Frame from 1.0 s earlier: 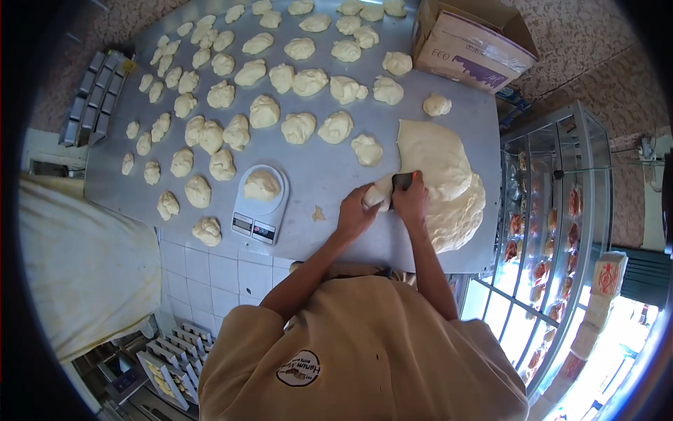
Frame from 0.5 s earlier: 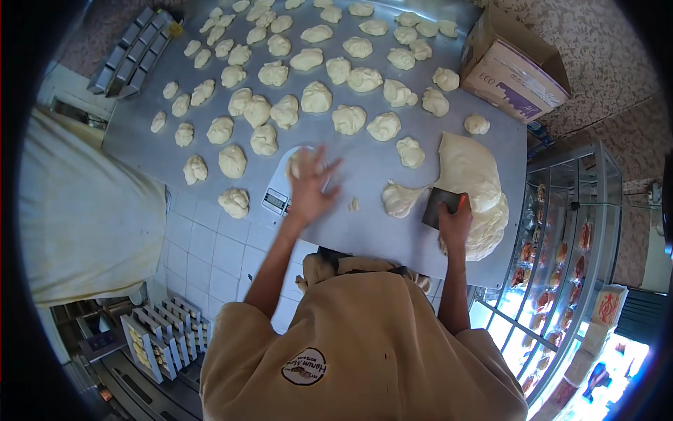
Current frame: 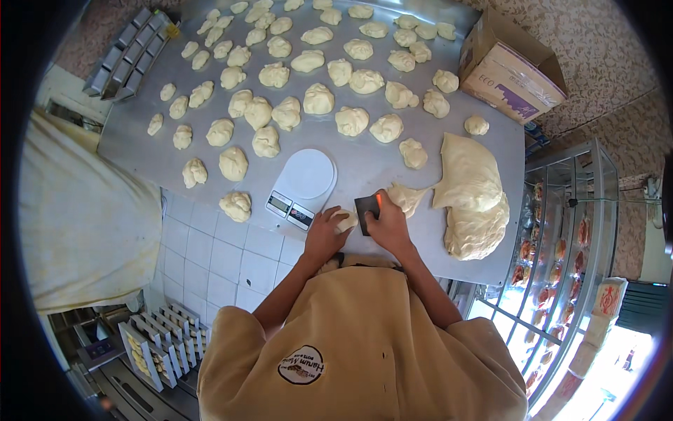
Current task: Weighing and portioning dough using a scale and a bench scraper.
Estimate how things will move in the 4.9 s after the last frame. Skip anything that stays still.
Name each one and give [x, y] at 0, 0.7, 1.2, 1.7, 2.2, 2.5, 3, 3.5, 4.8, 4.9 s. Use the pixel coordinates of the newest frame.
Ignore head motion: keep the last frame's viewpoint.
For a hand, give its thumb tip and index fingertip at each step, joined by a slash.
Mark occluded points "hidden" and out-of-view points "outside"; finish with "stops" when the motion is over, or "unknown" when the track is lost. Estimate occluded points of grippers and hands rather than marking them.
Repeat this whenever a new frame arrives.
metal bench scraper with orange handle: [368, 212] [395, 195] [409, 208] [387, 211] [361, 204] [373, 195] [413, 211] [415, 218] [377, 208] [370, 199]
rounded dough portion: [345, 221] [311, 176] [311, 176] [333, 199] [347, 216] [318, 188] [305, 180] [299, 173] [340, 205] [350, 212]
left hand: [346, 226]/[345, 209] [315, 198]/[310, 173] [369, 225]/[372, 206] [340, 201]/[338, 185] [351, 221]/[352, 206] [329, 196]/[324, 172] [366, 213]/[373, 200] [299, 180]/[304, 165] [345, 211]/[343, 188] [350, 222]/[350, 196]
right hand: [371, 213]/[377, 201] [395, 193]/[404, 186] [412, 207]/[421, 201] [389, 211]/[396, 201] [365, 209]/[369, 199] [376, 191]/[384, 185] [417, 207]/[424, 208] [422, 214]/[428, 217] [382, 207]/[387, 199] [376, 204]/[379, 196]

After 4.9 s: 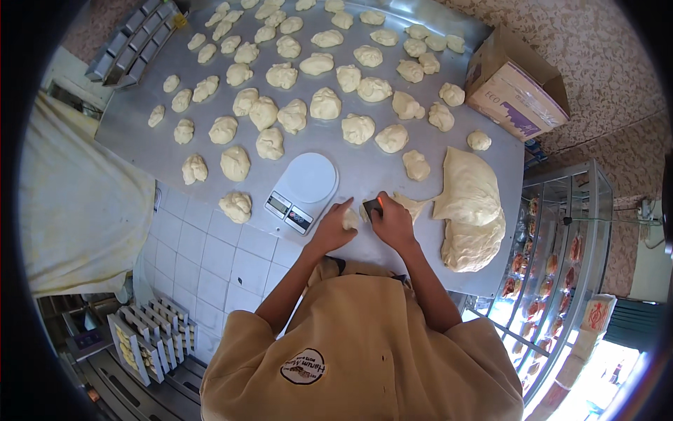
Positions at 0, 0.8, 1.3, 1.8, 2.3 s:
metal bench scraper with orange handle: [372, 208] [395, 212] [451, 220] [470, 209] [450, 208]
rounded dough portion: [350, 219] [155, 22] hidden hidden hidden
tapered dough piece: [410, 206] [410, 206] [410, 206] [410, 206] [400, 190]
lumpy dough ball: [416, 165] [416, 165] [409, 162] [299, 170] [292, 172]
left hand: [351, 229]/[352, 204] [180, 43]/[135, 59] [400, 173]/[412, 160] [352, 201]/[339, 178] [403, 202]/[405, 184]
right hand: [378, 214]/[382, 206] [401, 208]/[408, 202] [458, 222]/[463, 220] [474, 213]/[477, 207] [453, 208]/[457, 202]

